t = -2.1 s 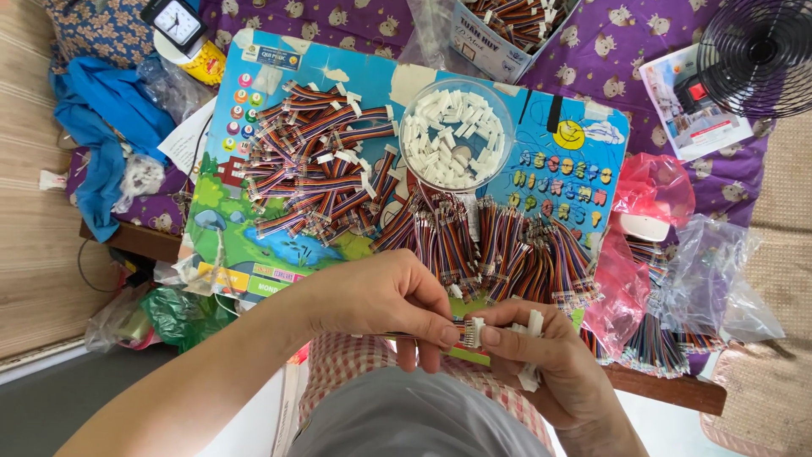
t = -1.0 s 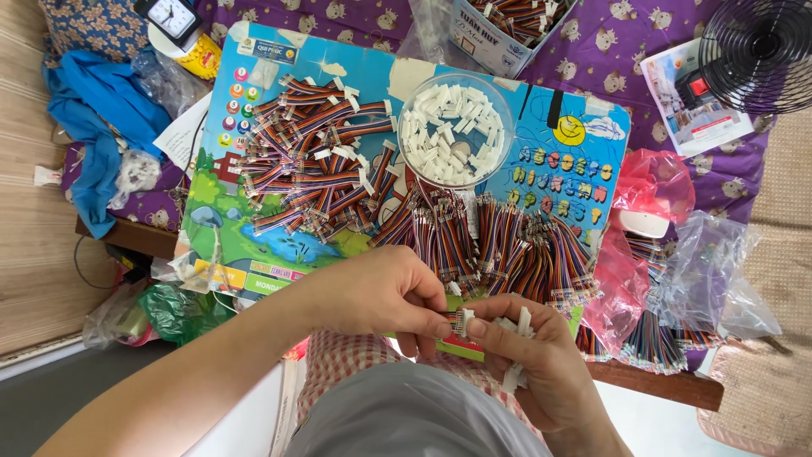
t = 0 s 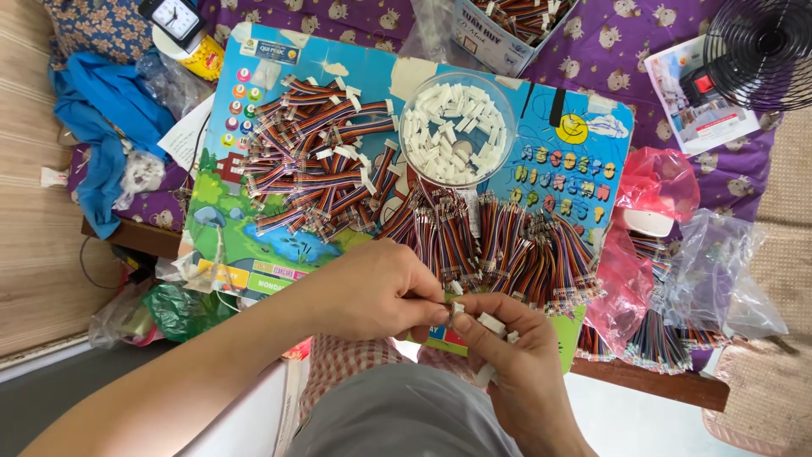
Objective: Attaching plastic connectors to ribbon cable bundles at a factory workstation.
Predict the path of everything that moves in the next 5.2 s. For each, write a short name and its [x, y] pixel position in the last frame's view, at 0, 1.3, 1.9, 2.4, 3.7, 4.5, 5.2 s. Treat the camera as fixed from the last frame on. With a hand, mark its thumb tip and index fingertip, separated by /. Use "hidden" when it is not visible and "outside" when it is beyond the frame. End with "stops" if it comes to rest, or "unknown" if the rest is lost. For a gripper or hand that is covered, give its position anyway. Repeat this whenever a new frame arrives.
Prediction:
multicolored ribbon cable: [425, 308] [295, 214] stops
multicolored ribbon cable: hidden hidden [446, 258] [456, 267] [431, 321] [433, 330] [436, 339]
white plastic connector: [457, 310] [308, 244] stops
white plastic connector: hidden hidden hidden hidden hidden [471, 307] [468, 328]
handful of white connectors: [492, 343] [528, 317] [509, 328] [492, 339] [515, 355] [497, 343] [506, 353]
left hand: [447, 317]/[419, 337] [440, 287]/[409, 303] [438, 284]/[424, 319] [458, 310]/[449, 314] [469, 309]/[473, 316] [462, 338]/[463, 353] [453, 341]/[458, 357]
right hand: [455, 316]/[456, 311] [521, 284]/[508, 270] [454, 290]/[451, 279] [458, 302]/[460, 315] [490, 284]/[498, 333] [475, 306]/[463, 304] [470, 345]/[460, 328]

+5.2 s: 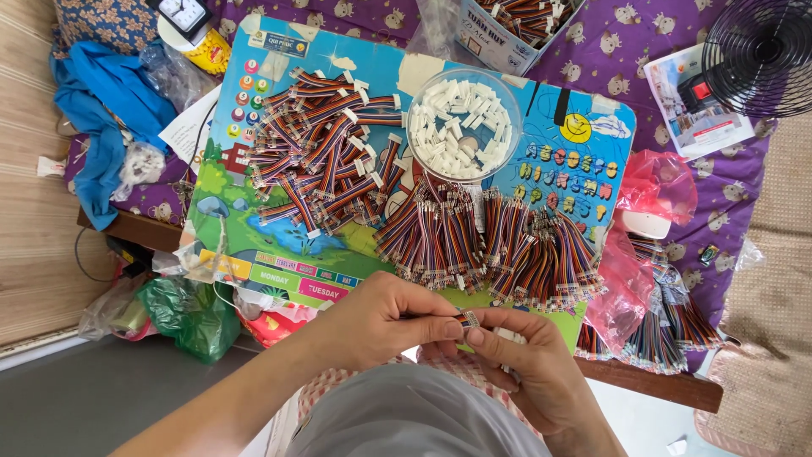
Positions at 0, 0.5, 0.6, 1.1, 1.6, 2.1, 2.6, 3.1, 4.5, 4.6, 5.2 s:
multicolored ribbon cable: [441, 326] [437, 323] [431, 329] [429, 331] [429, 320] [434, 310] [430, 304] [434, 300] [361, 169] stops
multicolored ribbon cable: hidden hidden hidden hidden hidden hidden hidden hidden [462, 255] [462, 251] [450, 319]
white plastic connector: [471, 320] [469, 322] [466, 324] [469, 327] [466, 316] [473, 305] [467, 301] [460, 301] [387, 153] stops
handful of white connectors: [507, 345] [511, 351] [516, 351] [520, 349] [509, 332] [514, 331] [508, 319] [495, 320] hidden hidden [524, 329]
left hand: [459, 329]/[462, 345] [459, 332]/[459, 347] [457, 336]/[449, 355] [453, 338]/[438, 351] [461, 329]/[437, 343] [456, 289]/[448, 318] [454, 307]/[433, 334] [447, 304]/[413, 322] [461, 287]/[475, 271] [466, 280]/[476, 269] [484, 298]/[490, 319]
right hand: [472, 336]/[462, 320] [468, 338]/[452, 313] [474, 335]/[459, 316] [479, 335]/[468, 318] [461, 327]/[457, 311] [472, 313]/[467, 299] [464, 313]/[463, 300] [452, 312]/[450, 302] [452, 294]/[442, 306] [453, 294]/[447, 311] [496, 272]/[473, 269]

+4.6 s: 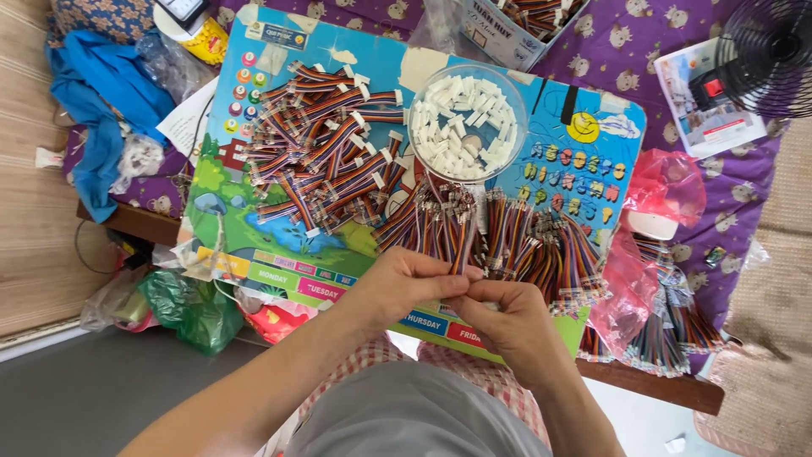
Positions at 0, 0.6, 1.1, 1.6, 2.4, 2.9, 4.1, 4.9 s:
multicolored ribbon cable: [463, 254] [449, 326] [447, 329] [439, 307] [440, 319] [429, 324] [429, 316] [430, 300]
white plastic connector: hidden hidden hidden [498, 279] [482, 311] [479, 319] [461, 316] [460, 302]
handful of white connectors: hidden [525, 337] [522, 339] [519, 320] [520, 333] [525, 341] [508, 328] [500, 322]
left hand: [466, 284]/[477, 272] [484, 308]/[490, 328] [485, 314]/[492, 335] [463, 295]/[466, 315] [465, 327]/[470, 342] [460, 328]/[449, 350] [449, 317]/[435, 334] [449, 306]/[417, 332]
right hand: [452, 297]/[447, 315] [497, 278]/[473, 274] [489, 281]/[470, 276] [506, 283]/[478, 262] [490, 319]/[477, 310] [489, 328]/[476, 309] [462, 327]/[462, 316] [459, 310]/[458, 304]

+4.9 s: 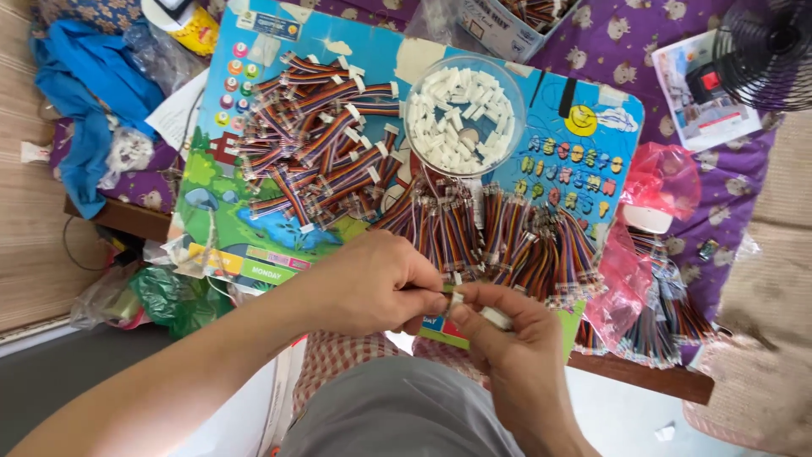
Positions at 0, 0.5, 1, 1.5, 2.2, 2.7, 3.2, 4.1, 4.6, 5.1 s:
multicolored ribbon cable: [425, 298] [359, 185] [369, 182] stops
multicolored ribbon cable: hidden hidden [445, 247] [464, 249] [452, 334] [432, 309] [452, 326] [435, 325] stops
white plastic connector: hidden hidden hidden hidden hidden [478, 276] [480, 287] [483, 314] [481, 313] [476, 323]
handful of white connectors: [496, 319] [516, 318] [480, 328] [497, 333] [528, 341] [515, 320] [511, 318] [534, 337] [535, 319] [526, 320]
left hand: [444, 304]/[412, 330] [379, 197]/[377, 158] [452, 256]/[443, 276] [469, 293]/[487, 281] [483, 313]/[484, 327] [472, 293]/[479, 297] [475, 332]/[479, 345] [463, 329]/[461, 344] [465, 327]/[453, 341] [458, 327]/[446, 341]
right hand: [455, 307]/[454, 301] [506, 265]/[486, 275] [451, 283]/[452, 294] [461, 305]/[468, 331] [495, 277]/[469, 277] [499, 267]/[472, 266] [489, 290]/[479, 270] [492, 328]/[477, 305] [488, 324]/[477, 306] [482, 330]/[476, 313]

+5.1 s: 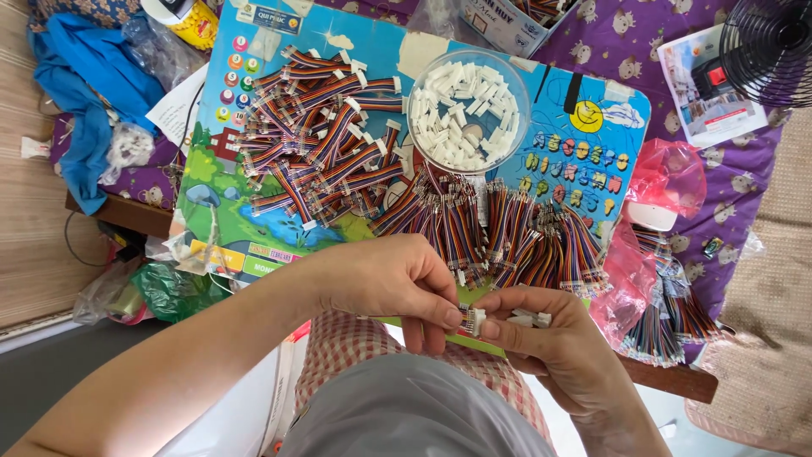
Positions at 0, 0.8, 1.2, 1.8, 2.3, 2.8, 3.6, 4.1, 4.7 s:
multicolored ribbon cable: [431, 320] [436, 306] [429, 298] [421, 297] [311, 158] stops
multicolored ribbon cable: hidden hidden hidden hidden hidden [458, 237] [433, 246] [455, 253] [435, 298]
white plastic connector: [477, 321] [474, 300] [466, 297] [451, 298] [344, 158] stops
handful of white connectors: [528, 319] [522, 319] [512, 320] [496, 317] hidden hidden hidden hidden hidden
left hand: [459, 325]/[447, 339] [456, 305]/[434, 330] [451, 298]/[412, 310] [439, 304]/[414, 325] [431, 254]/[407, 273] [455, 250]/[434, 265] [450, 278]/[461, 272] [392, 226]/[478, 257] [451, 267]/[470, 266]
right hand: [483, 328]/[477, 312] [474, 310]/[473, 298] [466, 310]/[467, 295] [451, 305]/[449, 298] [472, 280]/[464, 283] [470, 268]/[465, 273] [445, 292]/[462, 312] [465, 296]/[469, 306] [488, 287]/[468, 289]

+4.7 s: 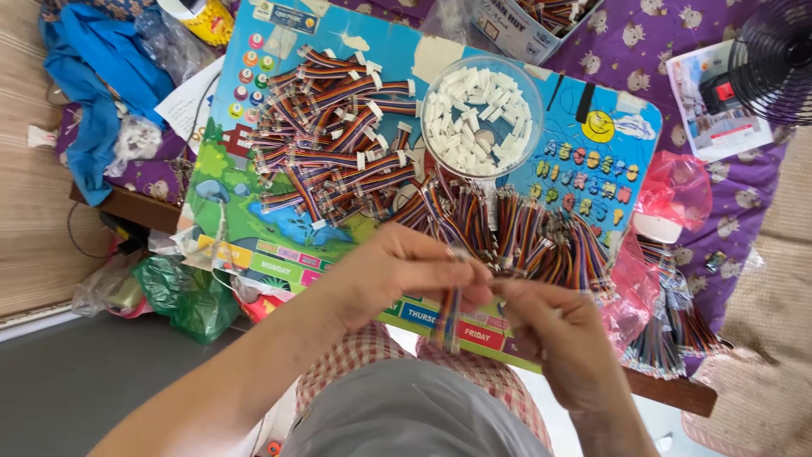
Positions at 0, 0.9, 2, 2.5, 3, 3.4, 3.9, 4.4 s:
multicolored ribbon cable: [452, 305] [449, 285] [452, 319] [434, 323] [433, 316] [433, 312] [434, 311] [447, 304]
white plastic connector: hidden hidden [487, 301] [486, 311] [487, 315] [481, 310] [473, 310] [487, 297]
left hand: [469, 274]/[487, 273] [472, 278]/[474, 295] [479, 326]/[471, 352] [470, 328]/[458, 349] [470, 318]/[457, 336] [465, 318]/[446, 333] [466, 314]/[444, 325] [476, 291]/[467, 308]
right hand: [503, 295]/[481, 297] [525, 284]/[485, 252] [490, 310]/[474, 276] [496, 319]/[483, 300] [496, 322]/[486, 301] [485, 320]/[482, 301] [471, 317]/[471, 301] [490, 304]/[485, 289]

